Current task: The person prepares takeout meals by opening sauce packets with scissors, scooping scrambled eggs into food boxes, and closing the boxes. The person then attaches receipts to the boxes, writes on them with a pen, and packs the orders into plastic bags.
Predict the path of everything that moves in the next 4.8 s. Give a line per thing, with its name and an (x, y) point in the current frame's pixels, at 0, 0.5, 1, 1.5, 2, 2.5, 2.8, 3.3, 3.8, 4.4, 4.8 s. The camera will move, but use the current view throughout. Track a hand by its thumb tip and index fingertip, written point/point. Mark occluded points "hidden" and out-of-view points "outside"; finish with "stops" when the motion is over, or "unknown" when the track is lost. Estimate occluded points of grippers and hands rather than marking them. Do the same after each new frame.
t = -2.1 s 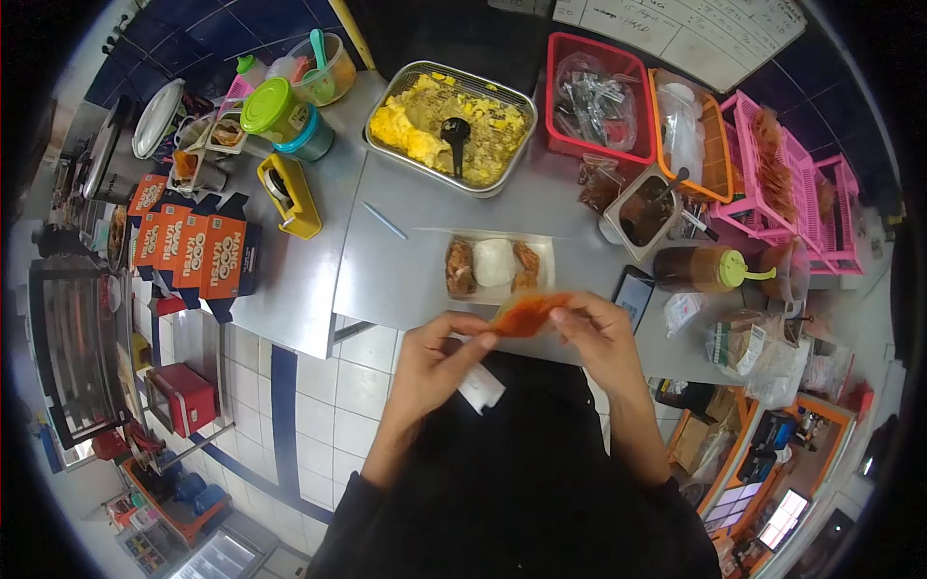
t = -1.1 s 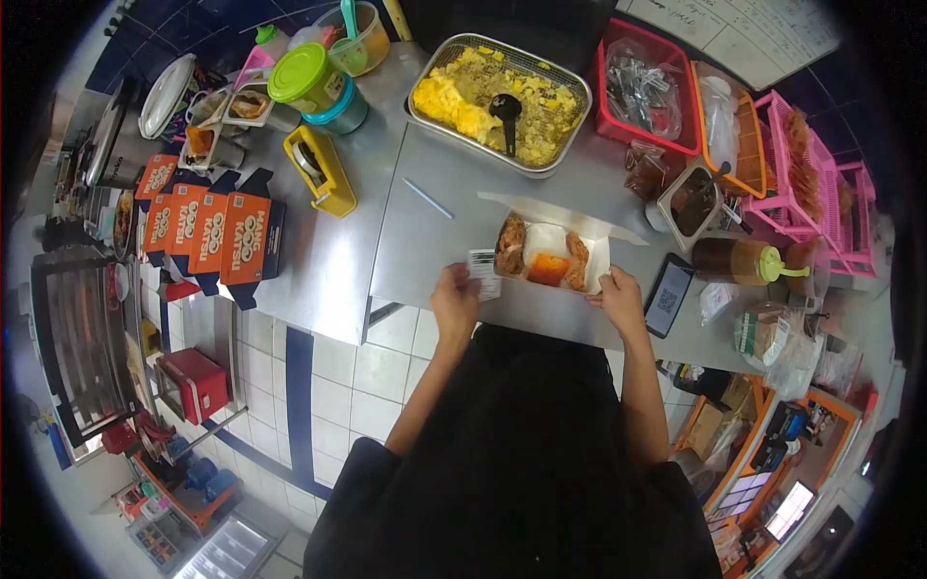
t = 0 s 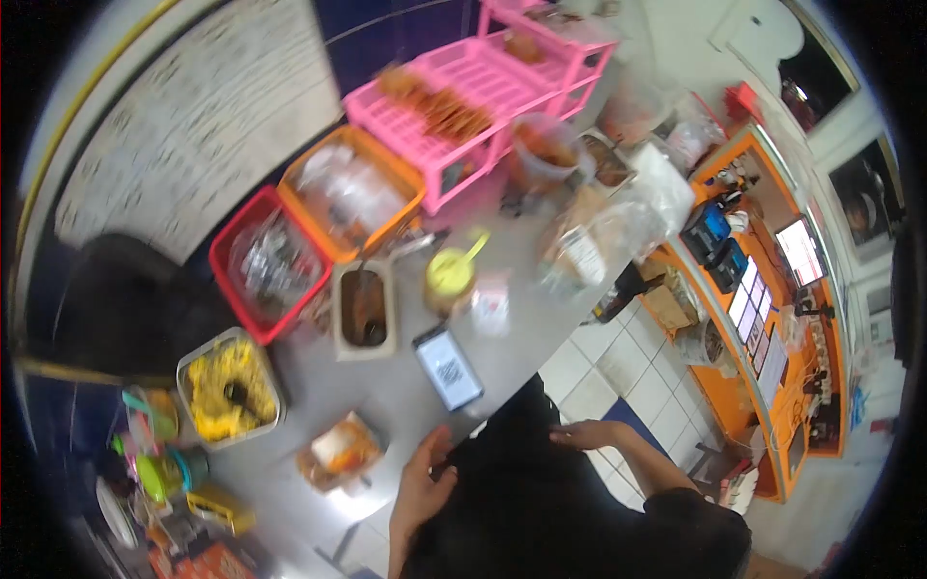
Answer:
left hand: (453, 462)/(441, 428) (625, 313)/(615, 323) (621, 264)/(613, 279) (631, 252)/(622, 262) (647, 256)/(641, 264) (693, 178)/(685, 179) (688, 162)/(680, 168) (671, 147)/(665, 157) (667, 138)/(664, 148) (679, 145)/(672, 152) (681, 166)/(670, 170)
right hand: (553, 440)/(556, 429) (700, 82)/(696, 77) (624, 84)/(621, 83) (688, 57)/(686, 61) (688, 69)/(688, 69) (664, 67)/(662, 67) (643, 87)/(639, 84) (637, 96)/(631, 96) (651, 104)/(648, 107) stops

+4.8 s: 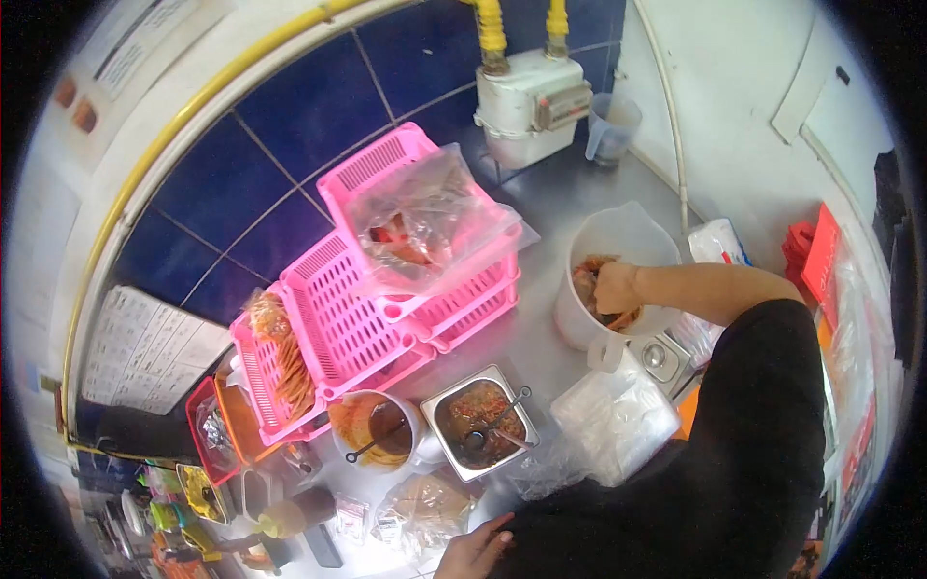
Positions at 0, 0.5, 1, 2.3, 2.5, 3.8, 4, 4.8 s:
dark sauce packet: hidden (633, 267) (628, 265) (627, 244) (632, 235) (629, 233) (621, 236) (619, 254)
dark sauce packet: hidden (626, 295) (632, 289) (630, 272) (630, 266) (648, 284) (641, 285) (645, 296)
black-handled scissors: hidden hidden hidden (361, 450) (362, 448) (595, 301) (590, 300) (598, 308)
left hand: (505, 535)/(508, 519) (513, 543)/(518, 524) (587, 415)/(577, 401) (374, 467)/(375, 458) (370, 472)/(371, 464) (576, 331)/(581, 294) (572, 328)/(582, 295) (588, 336)/(592, 307)
right hand: (618, 302)/(618, 299) (642, 263)/(643, 265) (643, 255)/(638, 264) (652, 229)/(641, 212) (649, 250)/(645, 218) (650, 249)/(637, 221) (643, 254)/(628, 226) (652, 284)/(628, 235)

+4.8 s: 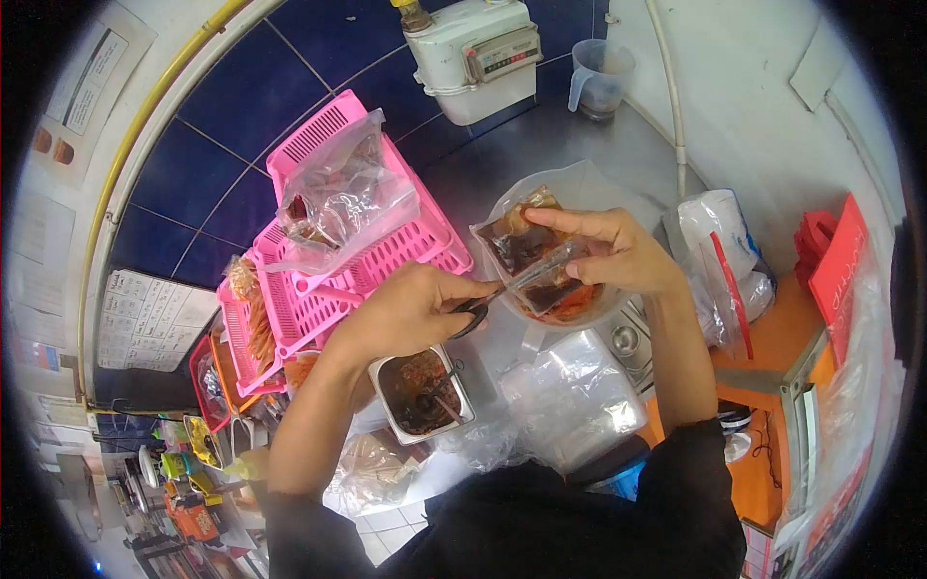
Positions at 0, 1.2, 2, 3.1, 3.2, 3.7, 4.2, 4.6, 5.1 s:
dark sauce packet: (519, 233) (522, 230) (530, 224) (536, 224) (540, 224) (549, 228) (632, 166) (599, 264) (570, 450)
dark sauce packet: (550, 288) (552, 286) (558, 287) (562, 290) (563, 291) (566, 297) (569, 282) stops
black-handled scissors: (492, 295) (501, 290) (527, 282) (537, 281) (540, 281) (552, 283) (493, 262) (518, 256) (545, 250)
left hand: (474, 327)/(490, 292) (477, 316)/(499, 284) (505, 301)/(526, 289) (518, 300)/(535, 287) (523, 299)/(543, 286) (542, 300)/(562, 288) (515, 290)/(517, 255) (626, 285)/(632, 256) (552, 450)/(555, 439)
right hand: (566, 273)/(531, 209) (570, 273)/(534, 205) (576, 276)/(542, 204) (573, 281)/(538, 205) (575, 281)/(537, 204) (582, 291)/(537, 211) (635, 197)/(633, 156) (640, 287)/(616, 269) (747, 291)/(747, 293)

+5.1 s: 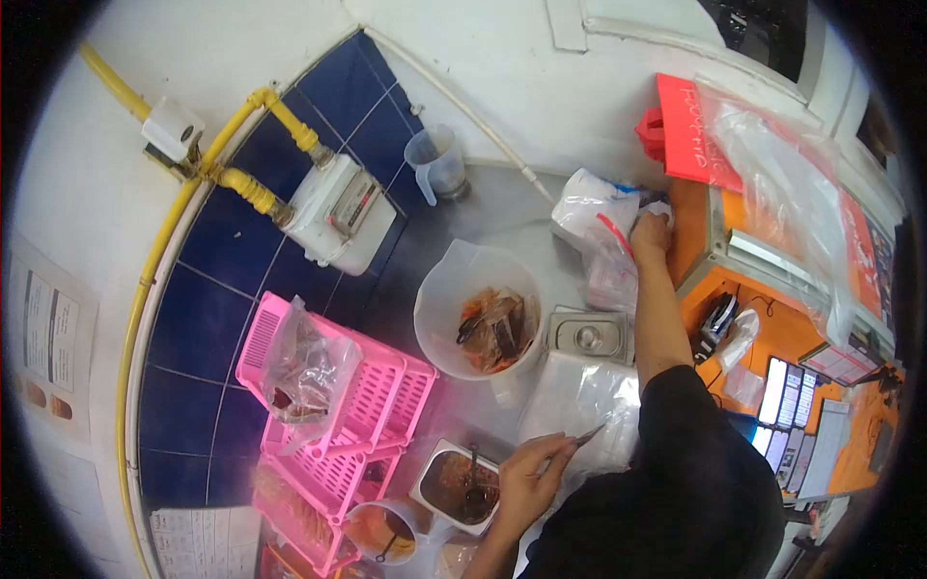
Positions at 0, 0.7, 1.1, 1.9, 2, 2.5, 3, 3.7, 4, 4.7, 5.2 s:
dark sauce packet: (582, 439) (570, 443) (574, 454) (494, 446) (487, 470) (500, 570) outside outside outside outside outside
white paper napkin: (656, 213) (644, 202) (643, 201) (449, 444) (444, 472) outside outside outside outside outside outside
left hand: (568, 448)/(565, 439) (558, 461)/(556, 450) (560, 478)/(558, 466) (460, 467)/(467, 459) (452, 502)/(427, 481) outside outside unknown
right hand: (644, 221)/(647, 222) (641, 216)/(647, 212) (643, 208)/(650, 204) (509, 481)/(506, 441) (492, 494)/(486, 456) outside/(461, 571) outside outside outside outside outside

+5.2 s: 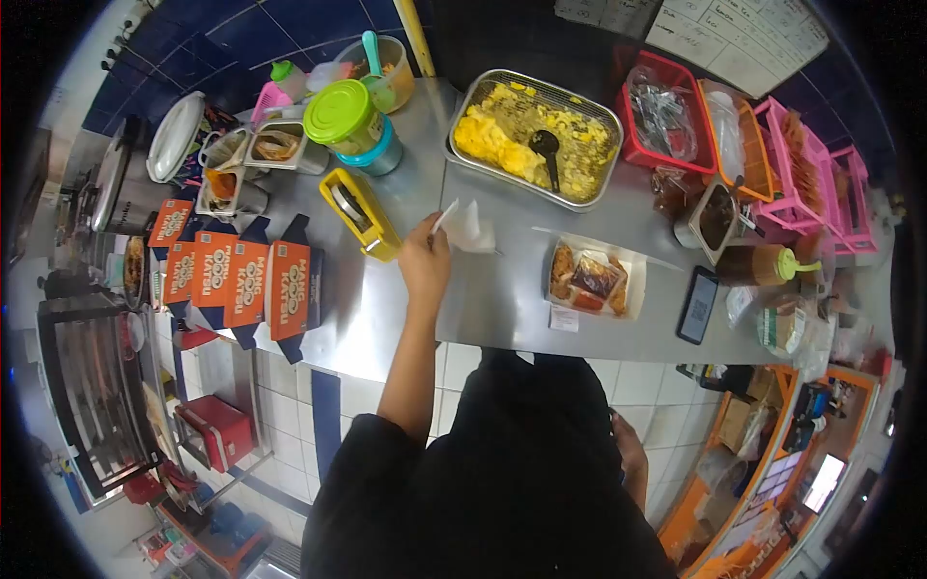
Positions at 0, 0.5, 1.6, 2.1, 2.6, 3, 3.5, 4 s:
white paper napkin: (468, 227) (422, 210) (398, 189) stops
left hand: (441, 233)/(436, 214) (438, 229)/(416, 213) (551, 278)/(551, 256) (570, 260)/(552, 265) (571, 279)/(568, 226) (567, 307)/(601, 258) (398, 257)/(401, 252) (362, 223)/(372, 223)
right hand: (615, 415)/(606, 409) (619, 427)/(611, 422) (652, 297)/(651, 270) (648, 280)/(637, 272) (633, 277)/(640, 245) (622, 316)/(611, 270) (615, 310)/(613, 272) (602, 313)/(607, 275)

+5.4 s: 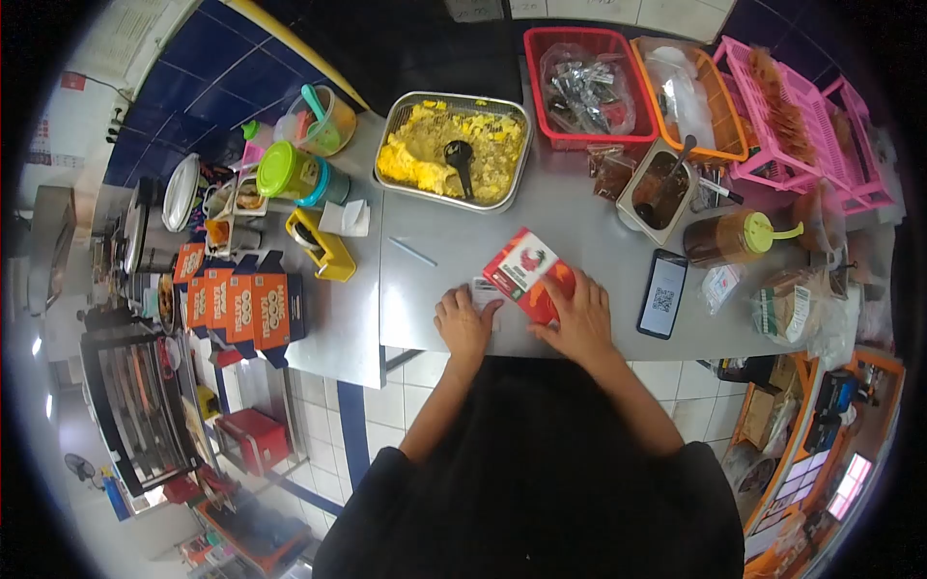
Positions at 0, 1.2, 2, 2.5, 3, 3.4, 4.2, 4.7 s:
red takeout food box: (532, 275) (534, 298) stops
paper receipt: (484, 292) (555, 299) stops
left hand: (493, 297)/(471, 296) (319, 255)/(328, 258) (349, 287)/(351, 288) (572, 274)/(565, 231) (310, 268)/(293, 276) (309, 262)/(321, 257) (547, 322)/(534, 311) (408, 246)/(405, 261)
right hand: (540, 324)/(547, 279) (554, 327)/(578, 288) (556, 326)/(581, 273) (555, 331)/(592, 270) (554, 327)/(584, 263) (551, 328)/(580, 259) (558, 324)/(564, 306) (544, 334)/(570, 297)

